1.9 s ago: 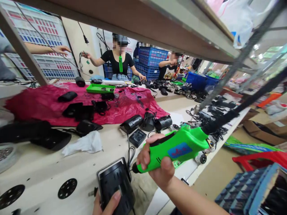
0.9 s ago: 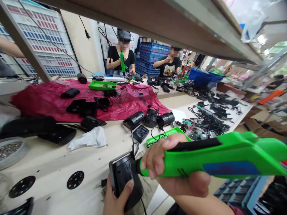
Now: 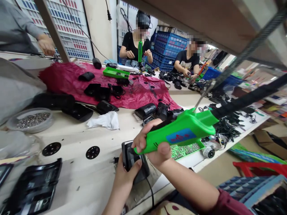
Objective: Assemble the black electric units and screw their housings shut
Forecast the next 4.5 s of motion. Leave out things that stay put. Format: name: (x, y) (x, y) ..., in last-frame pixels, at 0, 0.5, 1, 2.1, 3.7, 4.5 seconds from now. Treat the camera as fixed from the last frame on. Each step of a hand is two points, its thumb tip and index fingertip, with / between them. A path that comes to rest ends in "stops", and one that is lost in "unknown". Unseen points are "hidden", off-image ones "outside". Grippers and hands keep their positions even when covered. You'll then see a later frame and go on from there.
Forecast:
green electric screwdriver: (175, 133) (198, 151) (175, 137) (224, 153) (191, 158) (249, 165)
black electric unit body with cord: (135, 164) (137, 165) (134, 163) (132, 166) (131, 167) (126, 162)
black housing cover: (135, 160) (137, 161) (134, 160) (132, 163) (131, 164) (127, 159)
left hand: (139, 156)/(131, 149) (142, 159)/(132, 149) (137, 156)/(127, 145) (137, 163)/(124, 149) (137, 161)/(125, 147) (130, 158)/(124, 150)
right hand: (164, 143)/(147, 131) (189, 165)/(161, 139) (167, 148)/(148, 134) (229, 177)/(168, 138) (177, 172)/(138, 141) (273, 200)/(195, 149)

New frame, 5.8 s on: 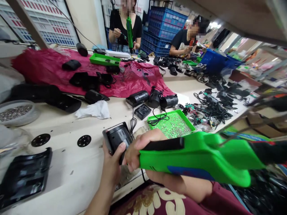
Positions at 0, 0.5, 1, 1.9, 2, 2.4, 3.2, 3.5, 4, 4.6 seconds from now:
green electric screwdriver: (191, 158) (198, 148) (207, 136) (149, 118) (157, 114) (187, 121) (163, 121) (155, 121) (157, 119) (203, 112)
black electric unit body with cord: (118, 145) (120, 145) (122, 147) (122, 150) (123, 151) (122, 151) (122, 157) (123, 157) (122, 157) (120, 147)
black housing cover: (120, 141) (120, 141) (123, 144) (122, 147) (123, 148) (122, 148) (123, 156) (123, 156) (123, 155) (121, 145)

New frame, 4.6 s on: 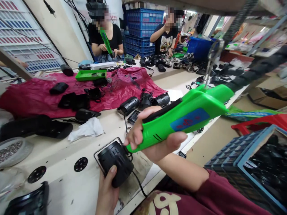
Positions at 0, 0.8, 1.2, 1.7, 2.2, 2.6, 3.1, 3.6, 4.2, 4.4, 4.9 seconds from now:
green electric screwdriver: (179, 118) (154, 114) (151, 108) stops
black electric unit body with cord: (115, 165) (112, 166) (112, 166) (113, 168) (113, 170) (110, 172) (109, 173) (108, 173) (111, 170) (108, 172) (116, 170)
black housing cover: (116, 162) (113, 163) (115, 162) (116, 163) (117, 165) (119, 159) (124, 138) (117, 137) stops
left hand: (115, 161)/(109, 152) (93, 166)/(105, 156) (96, 167)/(111, 156) (97, 167)/(110, 158) (95, 169)/(107, 161) (91, 170)/(107, 157) (93, 170)/(105, 153) (95, 167)/(105, 152) (94, 166)/(109, 151) (93, 166)/(109, 151) (98, 161)/(109, 151)
right hand: (187, 133)/(144, 117) (147, 129)/(142, 113) (110, 185)/(114, 145) (112, 188)/(115, 148) (112, 187)/(115, 150) (114, 170)/(118, 143) (118, 147)/(125, 125) (117, 145)/(118, 126) (120, 188)/(117, 163) (122, 182)/(118, 163) (126, 178)/(126, 162)

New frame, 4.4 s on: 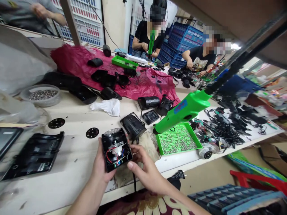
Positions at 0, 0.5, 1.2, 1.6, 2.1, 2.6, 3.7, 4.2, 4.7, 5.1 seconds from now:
black electric unit body with cord: (117, 150) (123, 152) (124, 153) (127, 153) (127, 153) (126, 152) (126, 150) stops
left hand: (104, 139)/(121, 132) (110, 136)/(119, 132) (113, 136)/(120, 132) (116, 136)/(119, 131) (116, 137)/(119, 132) (116, 138)/(117, 131) (125, 157)/(114, 135) (125, 155)/(116, 134) stops
right hand: (128, 164)/(129, 146) (132, 163)/(133, 149) (132, 167)/(135, 153) (136, 164)/(137, 151) (135, 166)/(137, 151) (135, 165)/(136, 150) (132, 148)/(136, 149) stops

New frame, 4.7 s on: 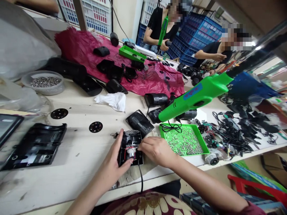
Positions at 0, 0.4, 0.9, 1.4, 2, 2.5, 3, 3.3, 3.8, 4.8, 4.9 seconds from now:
right hand: (139, 147)/(141, 150) (139, 148)/(141, 150) (140, 146)/(141, 148) (138, 147)/(142, 150) (137, 147)/(140, 150) (143, 145)/(142, 143) (141, 147)/(141, 144) (137, 146)/(139, 148) (142, 149)/(140, 149) (133, 148)/(140, 150) (135, 149)/(139, 150)

